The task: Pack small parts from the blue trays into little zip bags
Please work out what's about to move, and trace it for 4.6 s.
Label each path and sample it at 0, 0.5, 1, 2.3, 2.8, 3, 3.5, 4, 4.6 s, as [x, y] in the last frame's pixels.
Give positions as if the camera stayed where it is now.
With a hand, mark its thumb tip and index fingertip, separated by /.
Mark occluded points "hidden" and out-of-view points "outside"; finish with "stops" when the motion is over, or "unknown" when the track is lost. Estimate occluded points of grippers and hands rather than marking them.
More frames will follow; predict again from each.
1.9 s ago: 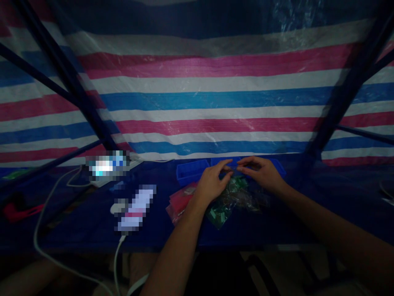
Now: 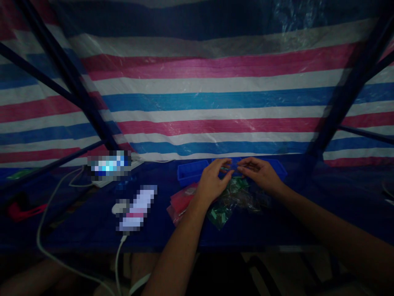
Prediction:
small clear zip bag: [234, 168] [233, 168] [241, 155] hidden hidden hidden hidden hidden hidden
small clear zip bag: hidden hidden hidden [233, 182] [235, 172] stops
left hand: [233, 172]/[233, 162] [231, 171]/[235, 166] [227, 168]/[228, 156] [223, 167]/[225, 162] [233, 175]/[237, 169] [233, 177]/[237, 167] [230, 177]/[234, 167] [231, 175]/[235, 168] [232, 175]/[235, 170]
right hand: [240, 170]/[240, 166] [238, 172]/[238, 166] [248, 161]/[244, 153] [235, 184]/[232, 179] [238, 175]/[236, 172] [238, 176]/[235, 173] [234, 178]/[233, 170] [237, 173]/[235, 169] [238, 173]/[236, 168]

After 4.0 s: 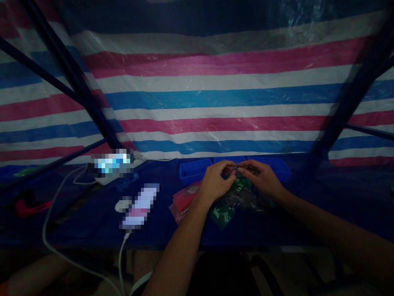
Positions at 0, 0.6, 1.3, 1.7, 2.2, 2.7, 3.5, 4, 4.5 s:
small clear zip bag: [236, 169] [237, 169] [237, 170] [239, 169] [246, 158] [257, 165] hidden hidden hidden
small green zip bag: hidden hidden hidden hidden hidden hidden [237, 177] [239, 168] [236, 165]
left hand: [234, 173]/[238, 167] [235, 173]/[238, 169] [234, 175]/[238, 170] [238, 174]/[239, 169] [230, 168]/[232, 167] [224, 163]/[225, 160] [230, 167]/[232, 160] [236, 173]/[238, 163] [235, 170]/[235, 161]
right hand: [240, 172]/[238, 167] [241, 171]/[239, 167] [238, 175]/[238, 168] [241, 174]/[240, 165] [252, 161]/[251, 156] [258, 160]/[260, 159] [242, 176]/[238, 176] [241, 172]/[240, 164] [242, 170]/[244, 163]

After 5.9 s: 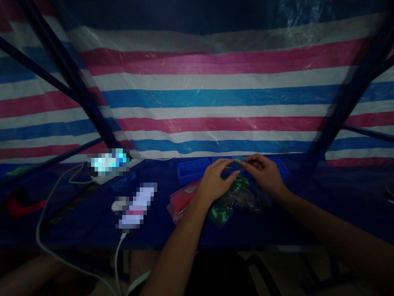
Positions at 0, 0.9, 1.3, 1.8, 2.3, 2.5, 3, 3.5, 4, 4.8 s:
small green zip bag: [239, 163] [239, 161] [237, 163] [237, 163] [230, 162] [210, 156] hidden hidden hidden hidden
small translucent zip bag: hidden hidden hidden hidden hidden hidden hidden [235, 193] [232, 179] [236, 168]
left hand: [239, 172]/[239, 162] [235, 170]/[237, 158] [236, 171]/[238, 164] [234, 167]/[235, 159] [230, 166]/[236, 160] [217, 160]/[224, 155] [215, 169]/[224, 163] [219, 170]/[224, 165] [224, 167]/[231, 162] [236, 171]/[237, 164]
right hand: [243, 166]/[246, 162] [244, 163]/[248, 161] [243, 166]/[240, 168] [242, 167]/[245, 163] [239, 175]/[237, 164] [242, 167]/[241, 161] [235, 179]/[232, 177] [232, 206]/[226, 194] [234, 179]/[232, 179] [240, 169]/[239, 167]

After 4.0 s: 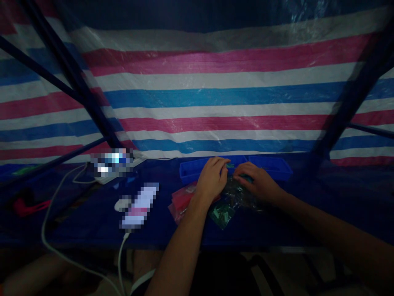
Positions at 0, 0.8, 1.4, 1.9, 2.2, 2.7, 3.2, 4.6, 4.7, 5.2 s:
small translucent zip bag: [234, 178] [238, 168] [238, 169] [238, 168] stops
left hand: [226, 167]/[233, 162] [238, 170]/[239, 163] [237, 168]/[238, 167] [237, 170]/[239, 164] [237, 172]/[240, 161] [237, 173]/[241, 163] [238, 173]/[241, 162] [237, 171]/[239, 162] [236, 170]/[238, 161] [237, 168]/[236, 160]
right hand: [237, 179]/[234, 179] [242, 169]/[241, 167] [240, 172]/[240, 173] [243, 171]/[243, 168] [242, 173]/[242, 167] [242, 173]/[242, 166] stops

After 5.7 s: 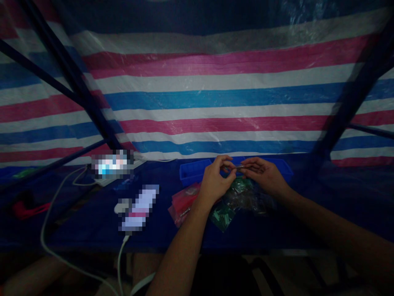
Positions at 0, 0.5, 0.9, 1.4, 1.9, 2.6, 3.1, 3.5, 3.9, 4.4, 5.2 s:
small translucent zip bag: [237, 168] [239, 168] [235, 164] [228, 165] [229, 168] hidden hidden hidden hidden hidden hidden
blue plastic tray with green parts: [231, 164] [231, 164] [231, 164] [231, 164] [231, 164] [231, 164] [230, 163] [230, 151] [233, 150] [229, 164] [230, 164]
left hand: [236, 171]/[234, 160] [241, 172]/[242, 165] [236, 169]/[238, 158] [225, 166]/[229, 161] [224, 173]/[228, 168] [207, 164]/[206, 165] [218, 173]/[221, 170] [218, 167]/[221, 166] [220, 167]/[222, 166] [221, 170]/[221, 166] [218, 173]/[208, 177]
right hand: [242, 172]/[243, 166] [244, 173]/[241, 168] [243, 170]/[243, 164] [244, 169]/[241, 165] [242, 170]/[240, 169] [236, 167]/[230, 164] [235, 168]/[231, 170] [240, 164]/[235, 157] [233, 172]/[227, 162] [240, 169]/[234, 164] [251, 177]/[251, 170]

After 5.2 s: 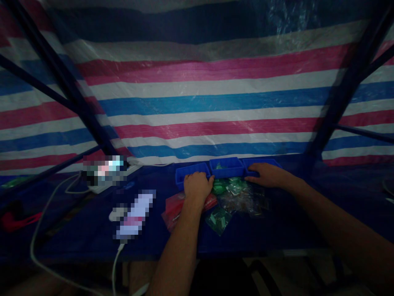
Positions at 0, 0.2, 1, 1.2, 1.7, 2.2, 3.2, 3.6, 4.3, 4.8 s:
left hand: [214, 177]/[205, 181] [214, 177]/[206, 179] [213, 177]/[204, 180] [213, 177]/[205, 179] [230, 174]/[229, 172] [211, 170]/[200, 173] [214, 174]/[218, 170] [214, 173]/[218, 170] [212, 169]/[215, 167] [211, 170]/[215, 169]
right hand: [247, 179]/[247, 173] [259, 179]/[251, 162] [255, 178]/[248, 169] [253, 178]/[248, 168] [239, 179]/[231, 166] [256, 160]/[253, 158] [246, 170]/[239, 166] [246, 169]/[239, 165] [239, 166]/[236, 163] [240, 169]/[238, 168]

